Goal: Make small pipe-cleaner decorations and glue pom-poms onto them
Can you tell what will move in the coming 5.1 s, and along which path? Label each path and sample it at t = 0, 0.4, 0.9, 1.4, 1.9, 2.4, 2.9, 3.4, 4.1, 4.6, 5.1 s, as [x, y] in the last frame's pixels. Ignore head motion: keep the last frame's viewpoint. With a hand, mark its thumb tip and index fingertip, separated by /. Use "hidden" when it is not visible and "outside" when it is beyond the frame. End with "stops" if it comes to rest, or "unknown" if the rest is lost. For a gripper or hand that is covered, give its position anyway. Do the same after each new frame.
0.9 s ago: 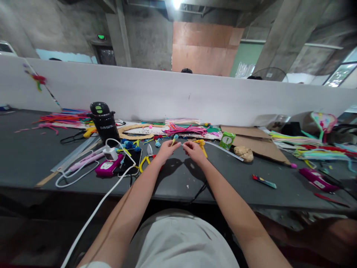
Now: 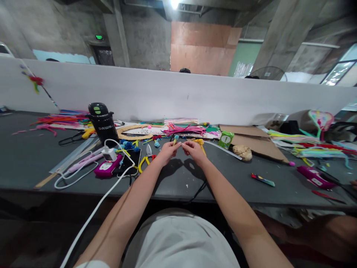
left hand: [182, 143]/[178, 148] [178, 140]/[180, 144] stops
right hand: [182, 145]/[183, 147] [186, 144]/[187, 142] [187, 143]/[187, 142] [194, 158]/[196, 161] [195, 150]/[202, 153] [194, 143]/[195, 146] [191, 146]/[191, 146] stops

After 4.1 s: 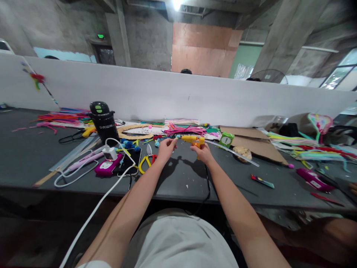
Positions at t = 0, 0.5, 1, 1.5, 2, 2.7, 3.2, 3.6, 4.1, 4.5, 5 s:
light blue pom-pom decoration with yellow stem: [178, 137] [178, 138] [178, 138] [178, 136] [179, 136] [180, 137] [182, 139] [184, 140] stops
left hand: [178, 139]/[176, 144] [178, 139]/[177, 144] [178, 139]/[177, 144] [178, 138]/[176, 143] [178, 139]/[177, 144] [179, 139]/[178, 144] [182, 141]/[180, 147] [183, 142]/[181, 149] [183, 142]/[180, 148] [183, 143]/[180, 148] [184, 145]/[181, 149]
right hand: [192, 147]/[191, 147] [192, 146]/[192, 147] [193, 145]/[192, 146] [196, 149]/[198, 152] [205, 149]/[208, 154] [186, 152]/[185, 151] [182, 148]/[182, 146] [182, 147]/[183, 147] [182, 147]/[182, 148] [187, 144]/[187, 145] [188, 143]/[187, 144]

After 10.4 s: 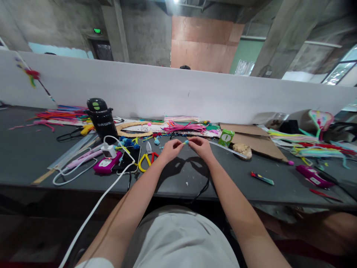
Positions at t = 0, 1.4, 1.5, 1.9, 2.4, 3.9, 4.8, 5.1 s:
light blue pom-pom decoration with yellow stem: [186, 141] [183, 140] [182, 139] [182, 138] [177, 137] stops
left hand: [185, 145]/[183, 148] [181, 143]/[179, 145] [180, 142]/[178, 144] [178, 139]/[177, 145] [175, 138]/[173, 144] stops
right hand: [189, 143]/[188, 142] [190, 142]/[189, 146] [189, 148]/[191, 152] [200, 151]/[206, 153] [193, 143]/[194, 144] [190, 146]/[190, 147] stops

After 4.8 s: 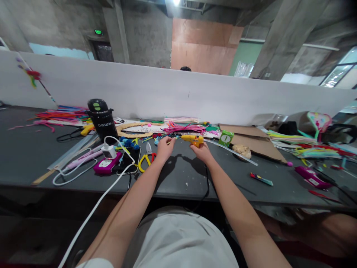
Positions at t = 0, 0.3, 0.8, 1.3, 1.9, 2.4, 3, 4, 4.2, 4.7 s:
light blue pom-pom decoration with yellow stem: [177, 138] [177, 138] [178, 136] [172, 133] [170, 132] [170, 132] [177, 135] [183, 137] stops
short light blue pipe-cleaner piece: hidden hidden hidden [171, 151] [171, 151] [170, 151] [180, 144] [181, 143] [180, 142] hidden
left hand: [175, 139]/[173, 144] [175, 139]/[173, 144] [175, 137]/[173, 142] [169, 135]/[170, 140] [167, 134]/[168, 138] [167, 134]/[167, 138] [175, 137]/[174, 142] [181, 139]/[179, 145] stops
right hand: [191, 146]/[192, 148] [192, 146]/[192, 148] [194, 146]/[195, 148] [194, 149]/[200, 149] [178, 155]/[177, 153] [172, 152]/[172, 152] [180, 144]/[180, 146] [181, 142]/[181, 145] [181, 143]/[180, 145] [186, 140]/[185, 141]

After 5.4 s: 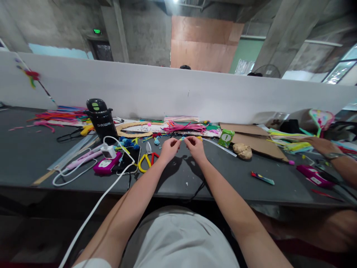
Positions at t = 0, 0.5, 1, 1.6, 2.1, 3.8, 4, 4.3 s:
right hand: [185, 139]/[185, 140] [186, 139]/[186, 140] [187, 138]/[187, 140] [187, 139]/[186, 139] [187, 139]/[186, 140] [194, 151]/[199, 156] [199, 149]/[205, 151] [193, 147]/[198, 149]

